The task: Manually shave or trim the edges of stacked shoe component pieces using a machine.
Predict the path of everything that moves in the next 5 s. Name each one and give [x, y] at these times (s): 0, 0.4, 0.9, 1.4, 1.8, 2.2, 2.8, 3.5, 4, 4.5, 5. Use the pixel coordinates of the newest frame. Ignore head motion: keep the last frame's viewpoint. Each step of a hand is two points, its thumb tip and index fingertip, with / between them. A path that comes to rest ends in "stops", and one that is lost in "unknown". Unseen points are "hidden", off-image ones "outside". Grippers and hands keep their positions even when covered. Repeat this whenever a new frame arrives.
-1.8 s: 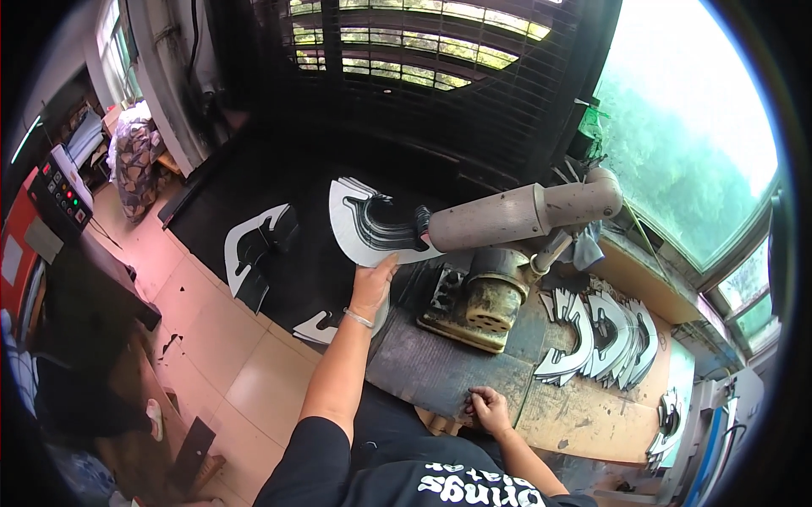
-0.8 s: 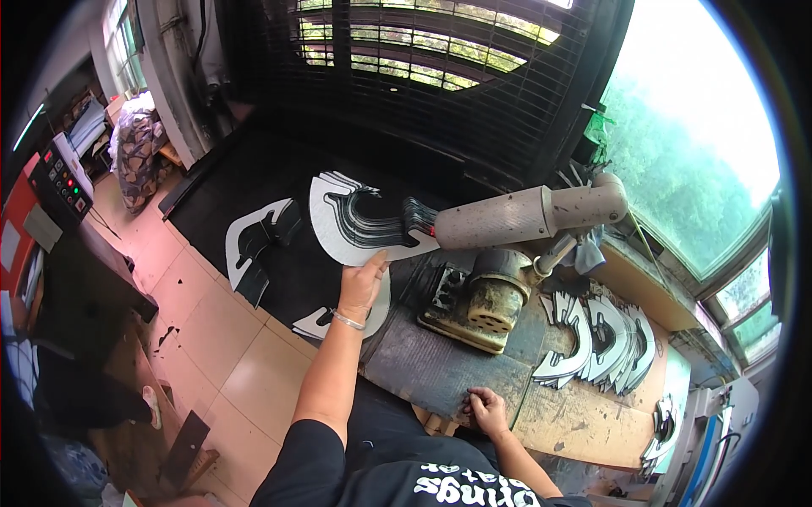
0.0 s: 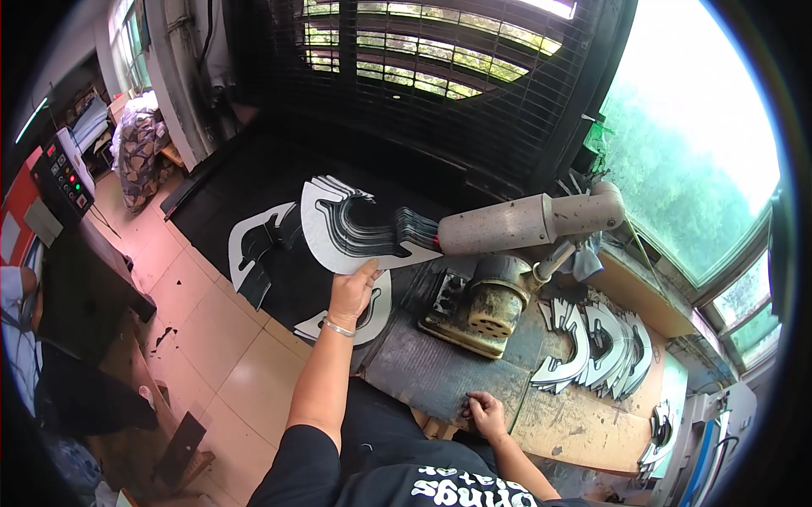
stack of curved white and black shoe pieces: [354, 243] [376, 245] [385, 249] [367, 248] [356, 252] [377, 256] [381, 260] [353, 258] [359, 244] [383, 240] [383, 252]
left hand: [373, 265]/[367, 247] [390, 270]/[388, 255] [402, 271]/[401, 260] [380, 273]/[376, 256] [369, 278]/[365, 260] [389, 280]/[387, 264] [393, 284]/[392, 270] [365, 282]/[361, 265] [380, 266]/[373, 252] [406, 264]/[395, 249] [414, 281]/[401, 264]

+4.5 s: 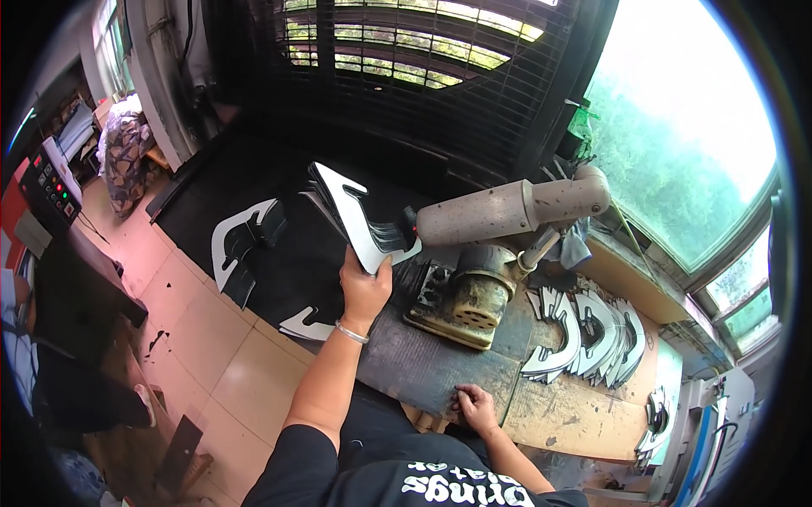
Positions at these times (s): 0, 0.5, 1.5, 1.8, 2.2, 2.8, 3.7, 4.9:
stack of curved white and black shoe pieces: [363, 233] [363, 245] [371, 322] [380, 328] [387, 332] [376, 310] [349, 289] [388, 192]
left hand: [387, 257]/[375, 241] [395, 274]/[382, 257] [389, 341]/[379, 319] [362, 348]/[362, 319] [360, 349]/[364, 322] [368, 329]/[361, 308] [339, 294]/[334, 276] [386, 197]/[384, 176]
right hand: [460, 394]/[456, 390] [461, 393]/[457, 389] [409, 336]/[402, 322] [416, 339]/[410, 325] [420, 341]/[408, 325] [417, 340]/[402, 325] [413, 312]/[405, 298] [427, 253]/[415, 238]

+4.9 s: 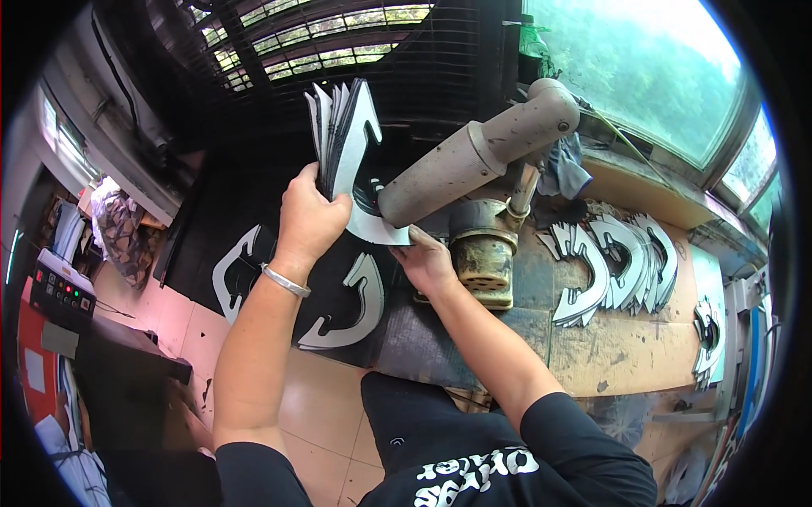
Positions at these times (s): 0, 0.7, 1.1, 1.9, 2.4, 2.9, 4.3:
stack of curved white and black shoe pieces: [348, 184] [368, 188] [372, 193] [348, 169] [352, 213] [354, 254] [404, 342]
left hand: [339, 192]/[333, 171] [356, 211]/[347, 187] [357, 222]/[349, 197] [336, 187]/[336, 159] [344, 228]/[341, 201] [333, 248]/[328, 231] [412, 364]/[409, 350]
right hand: [413, 230]/[398, 218] [423, 242]/[408, 232] [424, 250]/[410, 240] [419, 228]/[408, 210] [422, 250]/[412, 234] [419, 279]/[403, 275] [478, 350]/[468, 314]

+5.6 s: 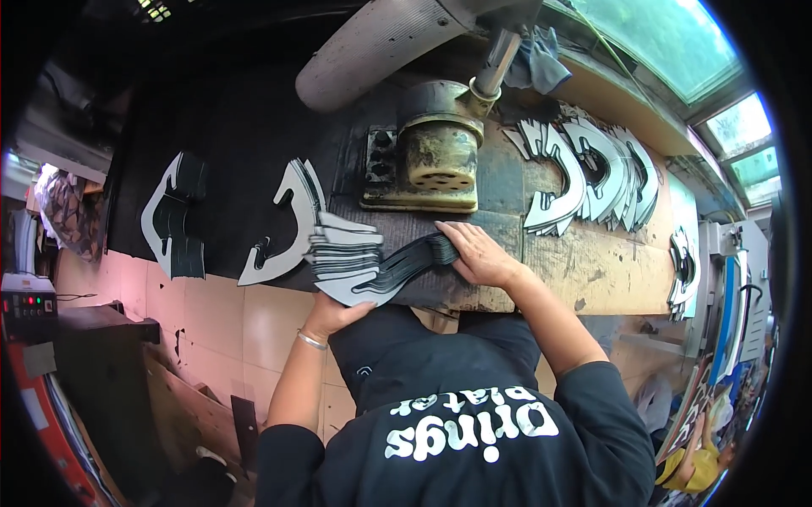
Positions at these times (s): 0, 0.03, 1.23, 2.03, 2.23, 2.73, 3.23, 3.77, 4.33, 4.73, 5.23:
stack of curved white and black shoe pieces: [374, 266] [375, 269] [389, 256] [366, 243] [365, 242] [373, 241] [369, 241] [371, 241] [369, 239] [366, 235] [382, 240]
left hand: [371, 302]/[368, 276] [372, 306]/[367, 279] [401, 268]/[347, 226] [369, 242]/[348, 238] [362, 242]/[345, 240] [371, 245]/[348, 237] [372, 243]/[344, 233] [378, 243]/[345, 231] [371, 243]/[350, 235] [377, 241]/[351, 229] [372, 234]/[349, 228]
right hand: [459, 259]/[443, 224] [458, 259]/[442, 222] [449, 247]/[445, 205] [446, 265]/[438, 229] [445, 263]/[438, 225] [433, 274]/[435, 225] [390, 235]/[389, 233] [387, 244]/[390, 243] [391, 256]/[396, 252] [384, 233]/[381, 219] [444, 312]/[452, 249]

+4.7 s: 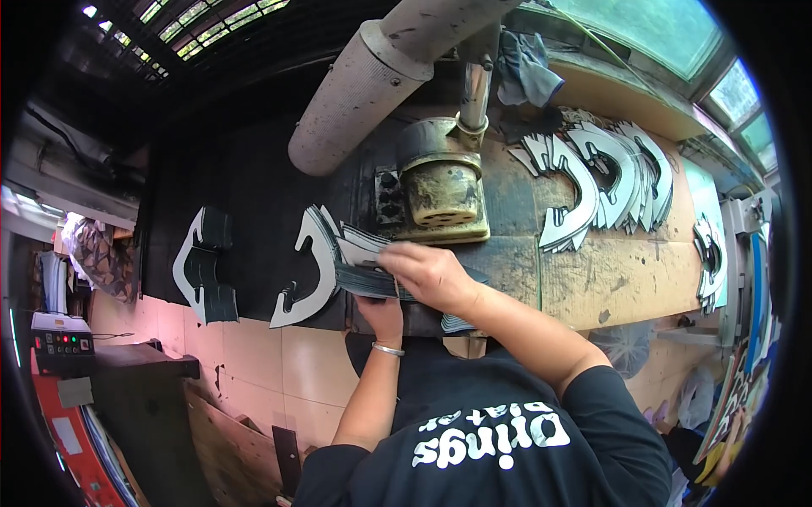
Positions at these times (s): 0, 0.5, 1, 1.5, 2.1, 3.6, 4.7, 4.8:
stack of curved white and black shoe pieces: [381, 275] [399, 276] [400, 264] [397, 271] [394, 289] [391, 263] [268, 231] [257, 189]
left hand: [395, 277]/[369, 268] [388, 271]/[367, 268] [400, 282]/[355, 263] [384, 293]/[372, 273] [366, 286]/[374, 269] [372, 284]/[374, 269] [265, 260]/[251, 245] [255, 232]/[242, 219]
right hand: [395, 274]/[390, 261] [466, 338]/[467, 278] [467, 274]/[468, 235] [464, 271]/[465, 234] [463, 271]/[464, 235] [464, 274]/[465, 243] [348, 292]/[334, 278] [372, 301]/[360, 289]

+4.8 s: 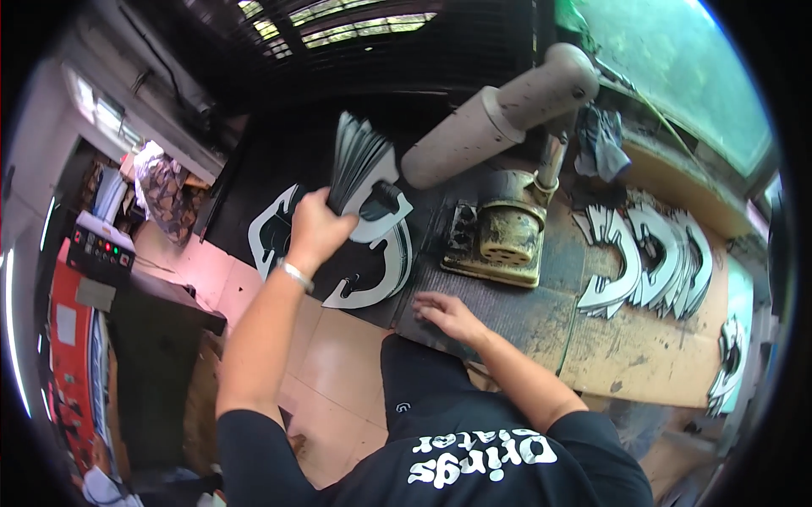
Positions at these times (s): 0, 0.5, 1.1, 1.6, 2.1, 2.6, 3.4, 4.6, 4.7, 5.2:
stack of curved white and black shoe pieces: [363, 184] [388, 137] [403, 133] [407, 124] [363, 148] [359, 161] [377, 174] [375, 167] [376, 169] [376, 261]
left hand: [351, 217]/[342, 203] [371, 166]/[357, 158] [389, 170]/[371, 158] [379, 160]/[364, 144] [353, 177]/[344, 161] [369, 187]/[361, 170] [381, 199]/[372, 178] [398, 190]/[393, 176] [400, 192]/[395, 177] [385, 285]/[379, 265]
right hand: [423, 311]/[416, 298] [453, 327]/[444, 319] [453, 329]/[444, 322] stops

